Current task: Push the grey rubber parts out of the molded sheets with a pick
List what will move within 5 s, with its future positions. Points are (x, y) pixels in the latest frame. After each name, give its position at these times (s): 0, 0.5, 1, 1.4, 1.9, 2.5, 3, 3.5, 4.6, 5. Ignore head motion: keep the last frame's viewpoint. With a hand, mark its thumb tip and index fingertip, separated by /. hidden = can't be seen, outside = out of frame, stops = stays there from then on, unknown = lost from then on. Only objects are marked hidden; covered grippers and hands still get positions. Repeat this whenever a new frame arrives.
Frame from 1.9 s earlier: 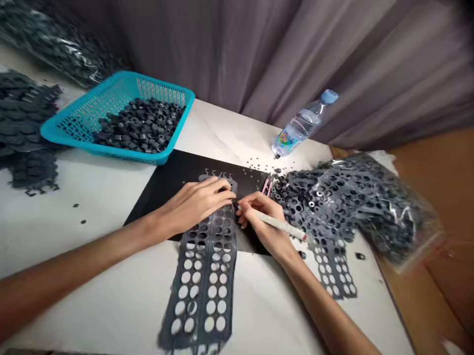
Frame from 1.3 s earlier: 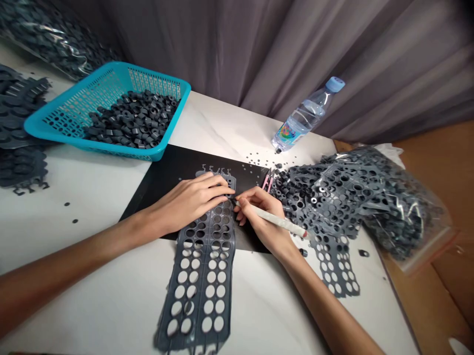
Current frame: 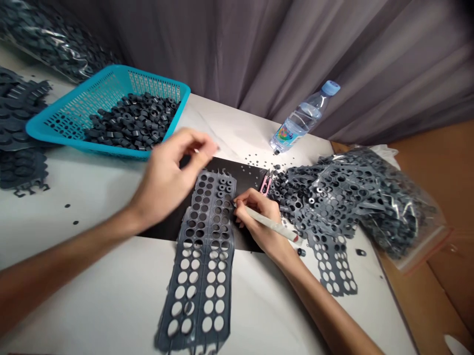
white pick tool: (268, 223) (278, 216) (274, 217) (265, 214) (264, 212) (264, 212) (260, 217) (270, 212) (268, 212) (273, 215)
small grey rubber part: hidden hidden hidden hidden hidden hidden (207, 133) (211, 182) hidden hidden
left hand: (216, 152)/(220, 154) (213, 179)/(225, 177) (155, 118)/(157, 107) (219, 198)/(226, 189) (216, 193)/(227, 189) (221, 191)/(228, 190) (205, 137)/(208, 140) (211, 177)/(217, 178) (213, 171)/(218, 161) (224, 213)/(233, 183)
right hand: (238, 204)/(239, 208) (249, 190)/(247, 194) (244, 193)/(244, 196) (233, 194)/(234, 198) (233, 192)/(232, 196) (231, 192)/(231, 196) (230, 196)/(231, 200) (239, 187)/(238, 192) (238, 189)/(236, 193) (241, 192)/(240, 195)

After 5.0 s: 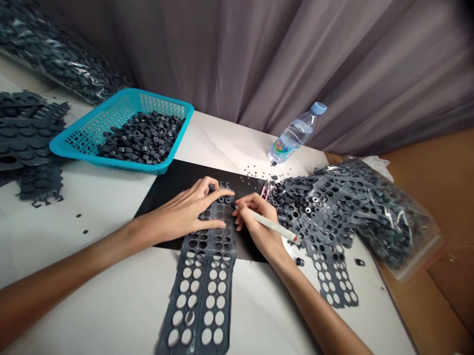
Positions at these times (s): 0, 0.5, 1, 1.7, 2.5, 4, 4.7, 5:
white pick tool: (270, 224) (268, 222) (264, 225) (268, 224) (268, 222) (260, 220) (256, 222) (256, 224)
left hand: (224, 222)/(232, 194) (225, 224)/(230, 198) (230, 197)/(232, 200) (221, 197)/(228, 198) (147, 134)/(155, 128) (222, 208)/(227, 196) (220, 199)/(227, 198) (218, 178)/(221, 182)
right hand: (239, 202)/(239, 205) (237, 205)/(237, 208) (236, 208)/(236, 212) (237, 205)/(237, 209) (239, 204)/(238, 207) (230, 200)/(229, 204) (229, 202)/(228, 207) (229, 203)/(228, 208)

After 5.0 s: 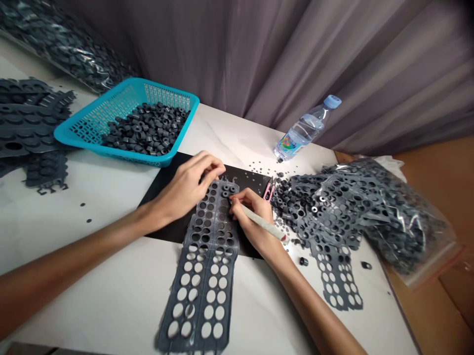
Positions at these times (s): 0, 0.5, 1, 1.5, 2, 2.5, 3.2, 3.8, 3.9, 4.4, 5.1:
white pick tool: (260, 221) (267, 215) (263, 217) (276, 212) (272, 214) (261, 228) (323, 218) (271, 220) (271, 220) (269, 221) (266, 225)
left hand: (222, 173)/(225, 177) (224, 194)/(230, 194) (223, 190)/(231, 194) (221, 192)/(225, 192) (224, 191)/(231, 196) (229, 198)/(235, 203) (236, 207)/(237, 189) (228, 206)/(234, 200) (228, 205)/(234, 200) (220, 203)/(233, 199) (224, 188)/(234, 190)
right hand: (232, 199)/(231, 203) (234, 195)/(233, 198) (233, 197)/(233, 203) (247, 189)/(243, 191) (243, 190)/(240, 195) (230, 202)/(227, 202) (306, 190)/(297, 190) (238, 205)/(239, 206) (238, 206)/(239, 207) (238, 207)/(239, 207) (236, 210)/(239, 215)

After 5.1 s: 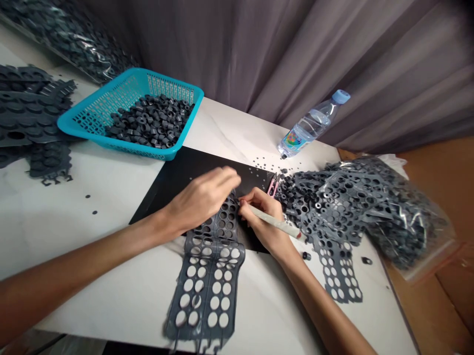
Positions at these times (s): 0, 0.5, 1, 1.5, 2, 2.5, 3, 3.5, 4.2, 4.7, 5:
white pick tool: (272, 220) (282, 214) (279, 215) (277, 215) (269, 210) (267, 212) (266, 211) (269, 211) (267, 215) (288, 226) (261, 258)
left hand: (230, 182)/(240, 184) (232, 190)/(239, 191) (232, 191)/(241, 193) (170, 118)/(173, 108) (222, 197)/(230, 191) (223, 193)/(232, 187) (228, 188)/(231, 193) (225, 192)/(232, 191) (224, 174)/(233, 173) (225, 186)/(231, 189) (226, 186)/(235, 190)
right hand: (241, 204)/(244, 209) (254, 191)/(252, 195) (249, 192)/(248, 198) (249, 192)/(249, 193) (236, 193)/(237, 197) (235, 194)/(236, 198) (235, 196)/(236, 200) (236, 192)/(235, 196) (235, 194)/(235, 200) (268, 189)/(253, 198) (237, 236)/(236, 227)

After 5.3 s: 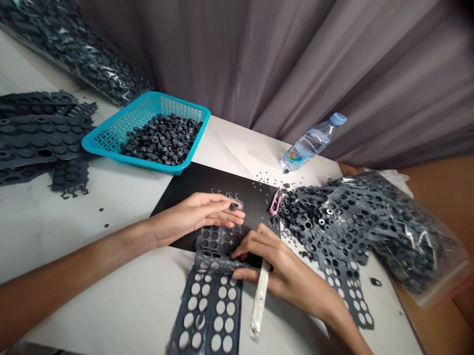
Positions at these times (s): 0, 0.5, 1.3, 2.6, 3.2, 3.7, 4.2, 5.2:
white pick tool: (261, 294) (298, 282) (391, 256) (315, 235) (303, 250) (275, 233) (300, 237) (310, 247)
grey perforated rubber sheet: (214, 275) (235, 261) (364, 228) (369, 227) stops
left hand: (234, 202)/(243, 207) (234, 198)/(240, 197) (313, 240)/(305, 238) (245, 216)/(233, 219) (245, 226)/(232, 231) (249, 240)/(251, 236) (267, 254)/(276, 226) (198, 200)/(199, 192)
right hand: (236, 276)/(233, 261) (267, 248)/(267, 254) (392, 208)/(374, 205) (310, 228)/(313, 228) (307, 247)/(303, 249) (281, 221)/(278, 218) (307, 239)/(306, 238) (310, 243)/(302, 234)

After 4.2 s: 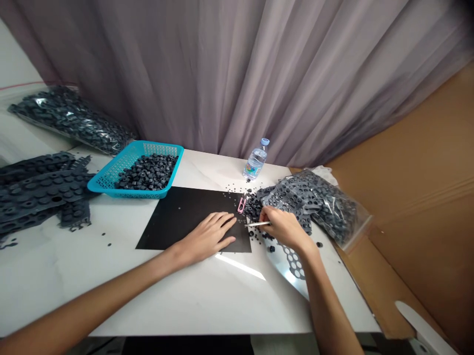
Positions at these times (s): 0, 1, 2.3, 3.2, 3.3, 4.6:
white pick tool: (260, 224) (266, 228) (233, 295) (238, 298) (235, 296) (234, 296)
left hand: (236, 239)/(240, 219) (181, 212)/(182, 207) (172, 219)/(184, 215) (181, 217)/(183, 210) unknown
right hand: (265, 224)/(264, 223) (265, 225)/(259, 220) (230, 283)/(231, 255) (237, 277)/(233, 251) (235, 278)/(229, 254) (233, 270)/(230, 256)

